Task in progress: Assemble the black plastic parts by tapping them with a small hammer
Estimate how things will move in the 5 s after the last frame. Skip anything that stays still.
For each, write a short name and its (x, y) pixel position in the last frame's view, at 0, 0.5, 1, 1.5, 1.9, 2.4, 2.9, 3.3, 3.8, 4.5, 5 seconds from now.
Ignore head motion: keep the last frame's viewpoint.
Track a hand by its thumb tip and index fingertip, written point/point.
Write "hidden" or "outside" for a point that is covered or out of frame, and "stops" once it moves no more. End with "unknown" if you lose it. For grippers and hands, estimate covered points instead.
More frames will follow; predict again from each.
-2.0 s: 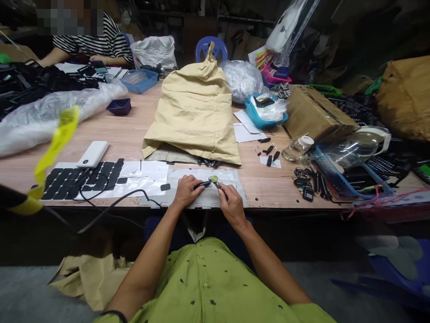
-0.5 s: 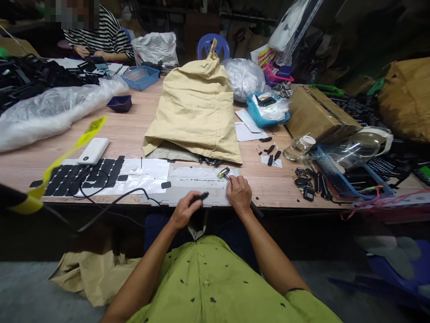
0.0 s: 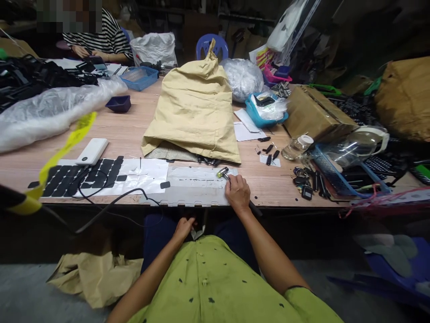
small hammer with yellow-green face: (232, 183) (230, 183) (228, 184) (228, 183) (228, 184) (226, 185) (221, 186) (228, 182) (233, 182) stops
black plastic part: hidden (199, 160) (193, 162) (206, 174) (205, 178) (207, 178) (206, 178) (208, 179) (206, 169) hidden hidden
left hand: (197, 215)/(195, 227) (205, 173)/(205, 176) (194, 166)/(192, 166) (203, 175)/(198, 174) (202, 180)/(203, 177) (204, 181)/(205, 178) (205, 181)/(206, 178) (205, 182)/(206, 179) (201, 172)/(203, 173) (205, 223)/(205, 224) (196, 157)/(196, 153)
right hand: (229, 181)/(227, 177) (228, 182)/(226, 178) (226, 181)/(224, 179) (226, 181)/(224, 178) (226, 181)/(224, 177) (225, 182)/(220, 179) (218, 185)/(213, 181) (226, 180)/(222, 176) (230, 180)/(228, 177) stops

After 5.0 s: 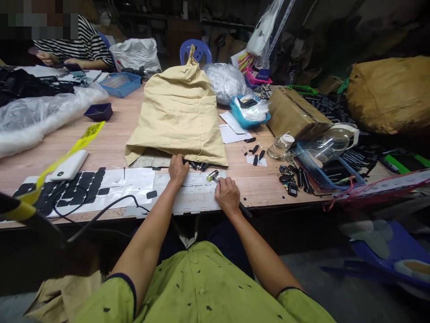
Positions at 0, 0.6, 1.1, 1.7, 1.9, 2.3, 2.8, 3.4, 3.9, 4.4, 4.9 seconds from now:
small hammer with yellow-green face: (222, 186) (223, 185) (217, 191) (209, 195) (206, 196) (224, 185) (221, 186) stops
black plastic part: (185, 161) (193, 187) (195, 188) (194, 188) (194, 187) (195, 183) (190, 188) hidden hidden hidden hidden
black plastic part: hidden hidden hidden hidden hidden hidden hidden (196, 167) (194, 164) (189, 184) (192, 186)
left hand: (186, 162)/(185, 158) (190, 192)/(191, 187) (192, 190)/(193, 186) (193, 191)/(194, 187) (194, 191)/(194, 188) (189, 184)/(190, 190) (185, 191)/(187, 193) (191, 229)/(194, 228) (194, 163)/(191, 165) (185, 188)/(186, 185) (191, 189)/(192, 186)
right hand: (219, 185)/(217, 181) (220, 184)/(217, 180) (214, 189)/(209, 185) (205, 195)/(199, 190) (202, 195)/(197, 191) (221, 183)/(218, 180) (219, 184)/(216, 181) stops

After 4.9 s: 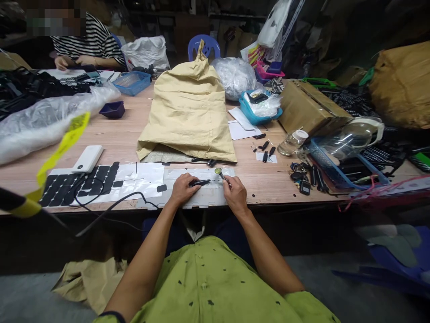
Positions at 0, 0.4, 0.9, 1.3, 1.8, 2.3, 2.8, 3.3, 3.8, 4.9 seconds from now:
small hammer with yellow-green face: (227, 182) (216, 190) (214, 190) (232, 182) (230, 183) (231, 182) (228, 182) (228, 183) (228, 182) (220, 187)
black plastic part: hidden hidden (197, 161) (197, 161) (197, 161) (197, 161) (193, 160) (194, 173) (198, 185) (200, 184)
left hand: (198, 185)/(199, 182) (199, 184)/(200, 182) (199, 185)/(201, 182) (194, 177)/(195, 181) (194, 188)/(194, 192) (196, 220)/(192, 224) (195, 162)/(193, 159) (195, 174)/(192, 173) (199, 187)/(198, 182) (199, 187)/(201, 183)
right hand: (224, 181)/(220, 177) (213, 188)/(208, 185) (210, 188)/(205, 185) (230, 180)/(227, 177) (227, 181)/(225, 178) (227, 181)/(225, 177) (226, 181)/(223, 178) (225, 181)/(223, 178) (225, 182)/(221, 178) (217, 185)/(213, 181)

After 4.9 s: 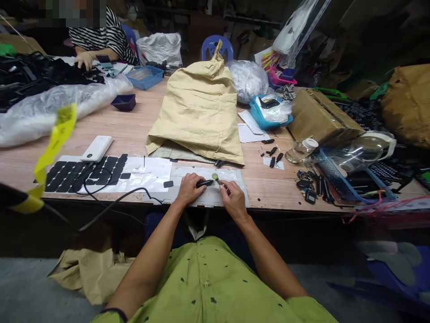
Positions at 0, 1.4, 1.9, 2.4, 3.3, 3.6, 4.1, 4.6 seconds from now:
small hammer with yellow-green face: (224, 188) (234, 184) (233, 184) (233, 184) (222, 192) (217, 192) (238, 185) (236, 184)
black plastic part: (219, 164) (219, 164) (219, 161) (209, 183) (205, 183) (205, 183) (208, 177) (207, 176)
left hand: (203, 186)/(204, 183) (200, 224)/(200, 226) (219, 164)/(219, 164) (204, 186)/(205, 183) (207, 186)/(208, 182) (206, 186)/(207, 184) (203, 178)/(205, 183) (202, 179)/(203, 186)
right hand: (221, 186)/(217, 182) (232, 182)/(229, 179) (230, 182)/(228, 178) (231, 181)/(228, 178) (220, 190)/(215, 187) (214, 191)/(209, 187) (235, 181)/(232, 178) (233, 182)/(231, 179)

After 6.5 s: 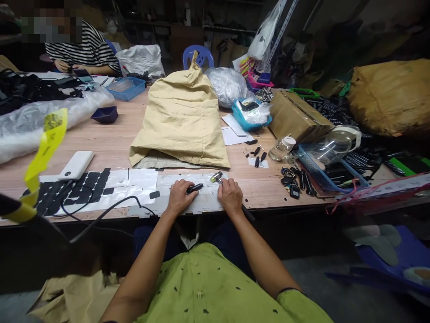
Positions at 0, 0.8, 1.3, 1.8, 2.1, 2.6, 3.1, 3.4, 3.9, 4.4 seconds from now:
small hammer with yellow-green face: (225, 188) (213, 194) (211, 194) (227, 185) stops
black plastic part: (195, 188) (195, 187) (195, 188) (194, 182) (190, 207) hidden hidden hidden hidden hidden
left hand: (194, 191)/(194, 187) (196, 190)/(197, 188) (197, 190)/(198, 187) (190, 181)/(191, 190) (189, 208)/(191, 210) (195, 231)/(196, 230) (197, 163)/(199, 166) (200, 156)/(203, 152) (199, 161)/(198, 160) (194, 189)/(195, 185)
right hand: (222, 185)/(220, 183) (209, 192)/(204, 189) (207, 192)/(202, 189) (223, 183)/(222, 180) (223, 183)/(222, 181) (222, 182)/(221, 180) stops

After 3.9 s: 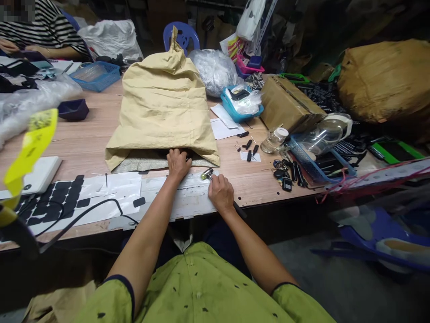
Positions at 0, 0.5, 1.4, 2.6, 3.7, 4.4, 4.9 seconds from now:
small hammer with yellow-green face: (216, 184) (217, 184) (203, 191) (218, 180) (215, 181) stops
black plastic part: hidden (187, 185) (186, 186) (196, 229) hidden hidden hidden
left hand: (189, 158)/(188, 157) (185, 188)/(186, 184) (188, 187)/(189, 184) (191, 233)/(195, 227) (186, 179)/(189, 179) (166, 156)/(162, 157) (179, 187)/(180, 183)
right hand: (211, 181)/(210, 180) (212, 180)/(210, 179) (199, 190)/(194, 186) (213, 177)/(212, 174) stops

